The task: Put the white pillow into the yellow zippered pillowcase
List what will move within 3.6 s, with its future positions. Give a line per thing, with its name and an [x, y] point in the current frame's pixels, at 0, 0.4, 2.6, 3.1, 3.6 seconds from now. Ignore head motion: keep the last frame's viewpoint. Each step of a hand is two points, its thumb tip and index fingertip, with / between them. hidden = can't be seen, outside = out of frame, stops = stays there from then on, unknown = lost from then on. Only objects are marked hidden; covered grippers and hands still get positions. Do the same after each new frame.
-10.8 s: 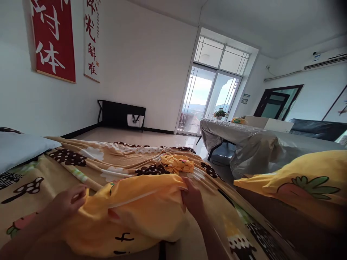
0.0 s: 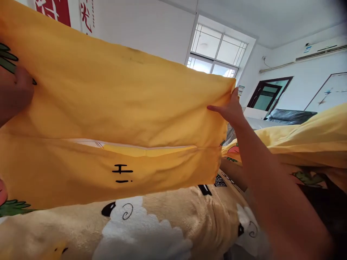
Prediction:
yellow zippered pillowcase: [119, 126] [123, 149] [134, 175] [131, 182] [136, 178]
right hand: [206, 109]/[234, 88] [189, 123]/[209, 106] [199, 187]/[202, 184] [209, 189]/[207, 184] [174, 179]/[171, 179]

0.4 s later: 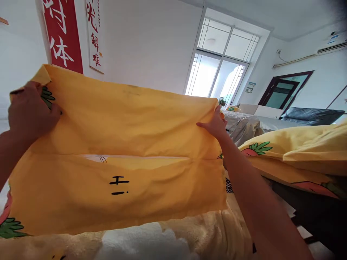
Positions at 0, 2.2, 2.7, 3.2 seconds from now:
yellow zippered pillowcase: [125, 150] [137, 176] [134, 183] [138, 181]
right hand: [196, 123]/[218, 104] [206, 192]/[208, 189] [217, 196]/[214, 189] [179, 183]/[175, 183]

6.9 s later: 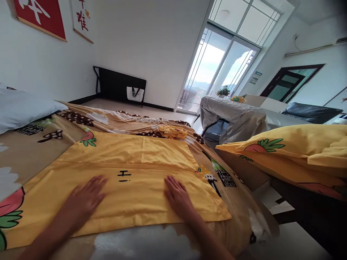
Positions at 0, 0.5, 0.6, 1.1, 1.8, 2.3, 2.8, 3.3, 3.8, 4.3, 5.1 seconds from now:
yellow zippered pillowcase: [133, 177] [131, 174] [132, 174] [131, 175] [133, 175] [130, 170] [132, 173] [132, 175] [131, 177] [134, 179] [133, 176]
left hand: [100, 194]/[105, 180] [110, 198]/[121, 182] [135, 198]/[142, 184] [122, 208]/[133, 190] [112, 193]/[124, 179] [132, 186]/[136, 175] [60, 212]/[73, 187] [135, 161]/[138, 154] [84, 147]/[79, 142] [140, 147]/[140, 143] [138, 144]/[138, 140]
right hand: [166, 190]/[164, 178] [164, 190]/[163, 179] [139, 194]/[136, 181] [134, 200]/[134, 184] [154, 191]/[153, 176] [129, 186]/[131, 172] [194, 188]/[196, 180] [140, 157]/[139, 152] [181, 154]/[183, 152] [141, 148]/[141, 144] [148, 144]/[146, 140]

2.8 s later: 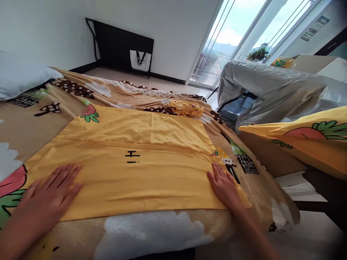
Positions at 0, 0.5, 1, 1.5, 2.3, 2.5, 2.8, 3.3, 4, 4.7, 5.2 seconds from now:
left hand: [70, 190]/[78, 167] [143, 141]/[146, 133] [85, 123]/[80, 118] [149, 125]/[149, 120] [146, 122]/[146, 117] [148, 121]/[148, 116] [140, 117]/[137, 111] [127, 110]/[122, 105] [93, 115]/[88, 110] [143, 128]/[144, 124] [103, 126]/[99, 121]
right hand: [209, 173]/[211, 164] [149, 137]/[147, 132] [196, 134]/[197, 132] [150, 126]/[150, 121] [158, 122]/[155, 117] [149, 121]/[149, 116] [154, 120]/[157, 115] [168, 117]/[169, 113] [201, 130]/[201, 125] [144, 131]/[144, 125] [181, 133]/[182, 129]

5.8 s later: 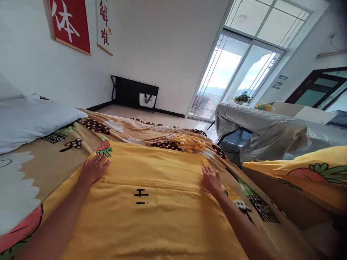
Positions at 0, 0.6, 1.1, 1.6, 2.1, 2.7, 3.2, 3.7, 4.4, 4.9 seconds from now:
yellow zippered pillowcase: [146, 195] [148, 191] [147, 193] [148, 193] [148, 194] [149, 194] [148, 195] [151, 191] [158, 191] [160, 190]
left hand: [108, 162]/[107, 156] [108, 166]/[108, 159] [107, 165]/[108, 159] [109, 164]/[108, 158] [109, 165]/[109, 159] [109, 165]/[109, 158] [109, 165]/[108, 158] [133, 173]/[136, 165] [159, 171]/[159, 162] [165, 169]/[163, 169]
right hand: [205, 177]/[200, 169] [159, 203]/[154, 186] [158, 201]/[153, 188] [159, 202]/[154, 192] [157, 204]/[152, 197] [154, 211]/[159, 212] [152, 211]/[159, 214] [150, 215]/[154, 210] stops

